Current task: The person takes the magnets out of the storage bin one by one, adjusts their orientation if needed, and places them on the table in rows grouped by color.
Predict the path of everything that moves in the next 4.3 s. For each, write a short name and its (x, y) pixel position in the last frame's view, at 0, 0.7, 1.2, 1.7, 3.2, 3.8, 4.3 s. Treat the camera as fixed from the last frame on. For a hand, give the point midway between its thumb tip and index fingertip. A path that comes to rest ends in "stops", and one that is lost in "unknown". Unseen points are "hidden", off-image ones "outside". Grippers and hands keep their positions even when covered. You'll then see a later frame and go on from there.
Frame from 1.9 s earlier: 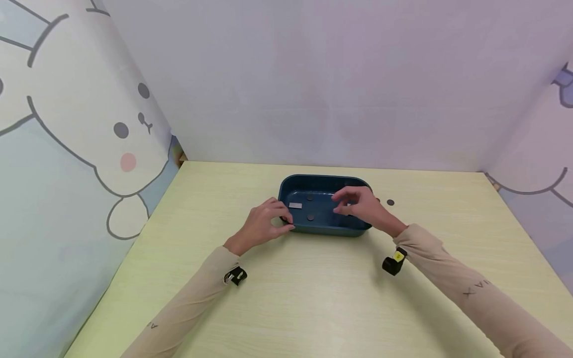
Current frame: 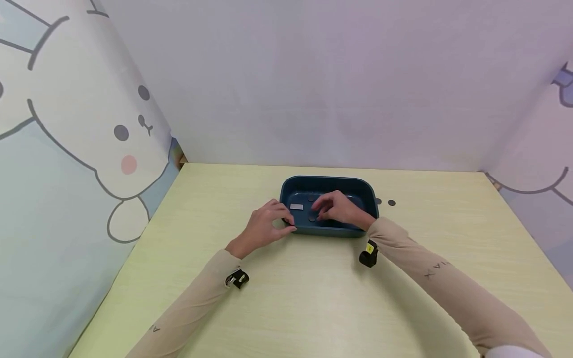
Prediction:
round dark gray magnet: (312, 219) (312, 219) (313, 218) (312, 218) (323, 212) (334, 212) (341, 212)
right hand: (318, 215) (314, 217) (312, 220) (310, 221) (324, 214) (336, 214) (344, 214)

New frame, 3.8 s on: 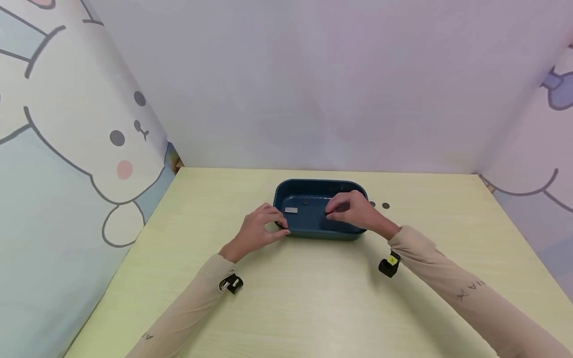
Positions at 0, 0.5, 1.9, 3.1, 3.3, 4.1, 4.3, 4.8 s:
round dark gray magnet: (327, 215) (334, 214) (357, 211) (377, 205) (381, 205) (390, 204) stops
right hand: (329, 217) (337, 216) (359, 214) (382, 208) (385, 208) (394, 207) stops

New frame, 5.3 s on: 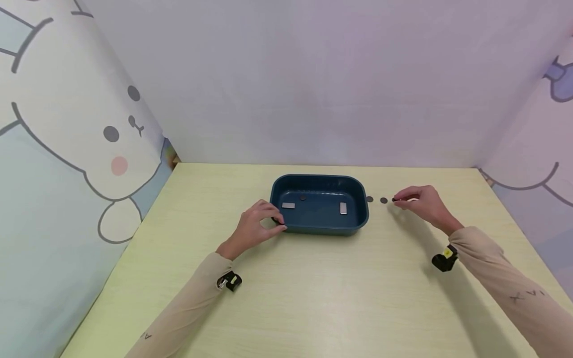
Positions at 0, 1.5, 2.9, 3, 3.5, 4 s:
right hand: (399, 202) (400, 204) (399, 195) (397, 194) (384, 191) (377, 189)

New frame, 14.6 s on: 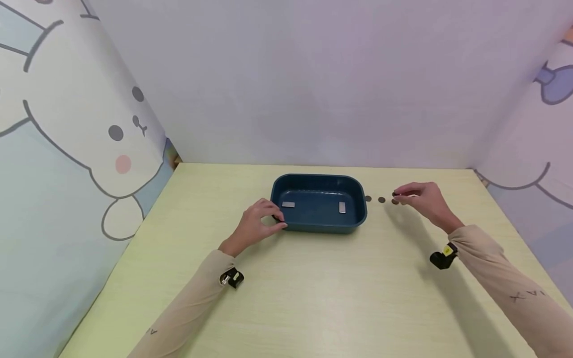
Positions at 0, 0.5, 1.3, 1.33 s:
round dark gray magnet: (395, 194) (399, 195) (409, 198) (409, 198)
right hand: (399, 196) (404, 197) (415, 200) (415, 200)

